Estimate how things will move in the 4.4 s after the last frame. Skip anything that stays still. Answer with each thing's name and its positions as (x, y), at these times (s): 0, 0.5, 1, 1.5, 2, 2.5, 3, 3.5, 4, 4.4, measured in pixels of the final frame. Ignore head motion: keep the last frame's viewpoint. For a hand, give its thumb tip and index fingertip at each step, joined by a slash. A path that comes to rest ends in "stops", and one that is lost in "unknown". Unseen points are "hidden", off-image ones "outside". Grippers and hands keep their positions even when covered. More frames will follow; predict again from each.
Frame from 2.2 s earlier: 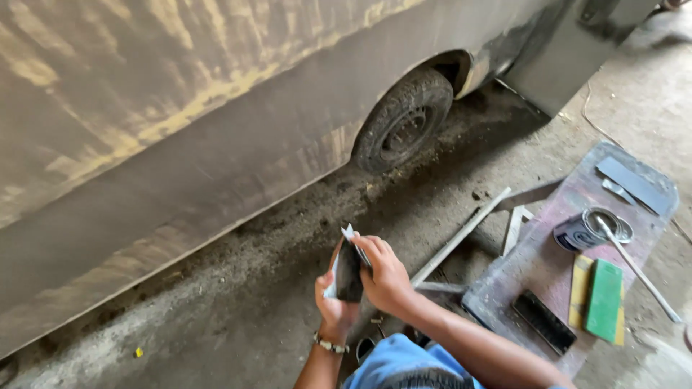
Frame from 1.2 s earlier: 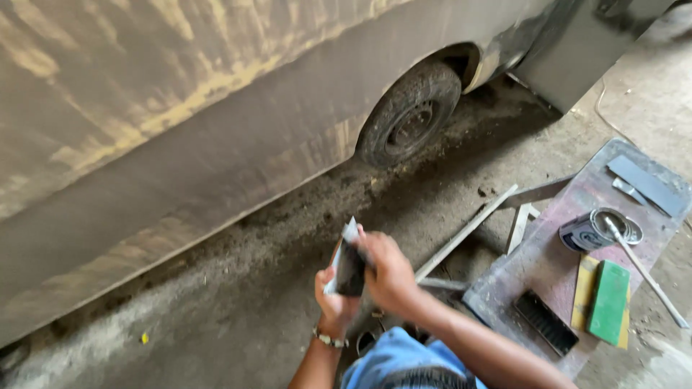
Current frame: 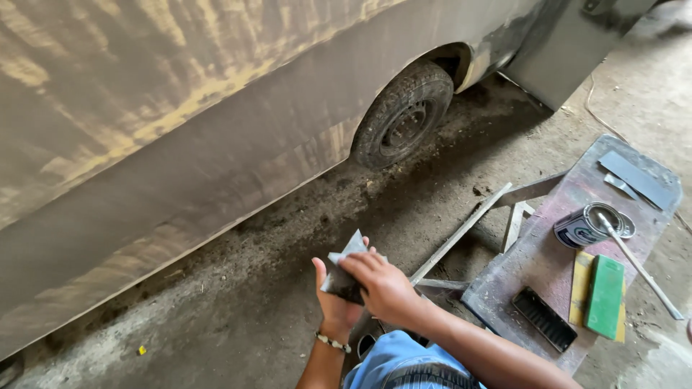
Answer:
gray metal putty spreader: (353, 250) (357, 271) (346, 247) (349, 249) (387, 265) (414, 241) (491, 244) (541, 252) (549, 246) (550, 244)
gray metal putty spreader: (343, 280) (382, 250) (355, 273) (361, 286) (408, 245) (473, 253) (538, 285) (618, 296) (667, 286) (649, 285)
long wooden stirring stick: (639, 266) (639, 266) (639, 266) (639, 266) (639, 266) (639, 266) (639, 266) (661, 245) outside outside
left hand: (309, 257)/(361, 238) (351, 290)/(353, 252) (335, 254)/(356, 244) (338, 254)/(358, 243) (376, 257)/(380, 254) (406, 237)/(403, 240) (483, 232)/(484, 231) (535, 238)/(536, 242) (543, 233)/(545, 235) (544, 231)/(546, 234)
right hand: (360, 286)/(343, 260) (382, 250)/(373, 235) (359, 289)/(347, 266) (365, 297)/(354, 268) (408, 232)/(405, 223) (467, 229)/(457, 240) (551, 260)/(541, 259) (655, 273)/(654, 266) (690, 256)/(691, 247) (670, 256)/(674, 249)

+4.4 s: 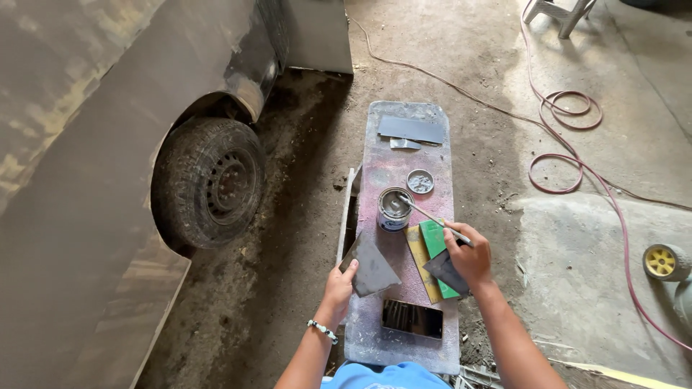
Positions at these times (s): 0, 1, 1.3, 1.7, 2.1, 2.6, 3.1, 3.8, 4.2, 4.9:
gray metal putty spreader: (370, 267) (366, 236) (365, 227) (366, 218) (377, 209) (381, 210) (380, 209) (381, 211) (378, 215) (351, 231)
gray metal putty spreader: (447, 271) (471, 285) (467, 288) (478, 292) (470, 307) (450, 332) (470, 321) (468, 328) (474, 313) (434, 320)
long wooden stirring stick: (435, 219) (448, 225) (445, 228) (443, 225) (439, 237) (422, 249) (445, 240) (437, 248) (448, 235) (433, 226)
left hand: (355, 261)/(363, 257) (347, 226)/(357, 225) (343, 218)/(356, 217) (343, 209)/(357, 212) (353, 198)/(369, 198) (358, 199)/(372, 200) (356, 197)/(370, 198) (358, 200)/(370, 202) (354, 204)/(366, 205) (321, 225)/(337, 221)
right hand: (446, 230)/(445, 221) (483, 244)/(471, 238) (481, 245)/(470, 241) (487, 250)/(474, 245) (477, 260)/(465, 252) (440, 298)/(435, 281) (475, 273)/(470, 257) (458, 287)/(448, 274) (476, 269)/(468, 254) (429, 273)/(414, 295)

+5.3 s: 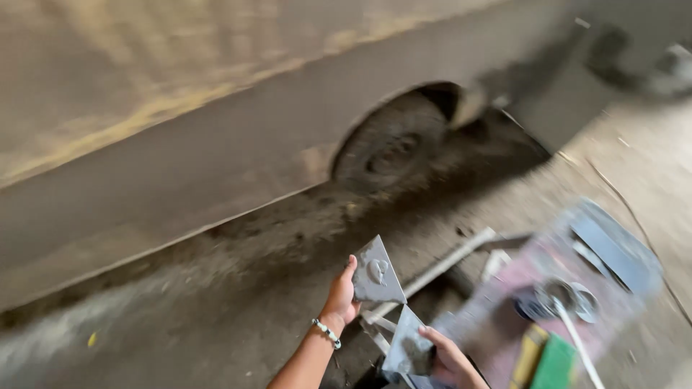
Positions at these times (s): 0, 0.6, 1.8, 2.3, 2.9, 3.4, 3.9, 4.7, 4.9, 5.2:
gray metal putty spreader: (376, 276) (118, 374) outside outside outside outside outside outside outside outside
gray metal putty spreader: (408, 347) (215, 364) outside outside outside outside outside outside outside outside
left hand: (352, 257)/(367, 259) outside/(105, 372) outside outside outside outside outside outside outside outside
right hand: (423, 325)/(407, 337) (224, 345)/(218, 353) outside outside outside outside outside outside outside outside

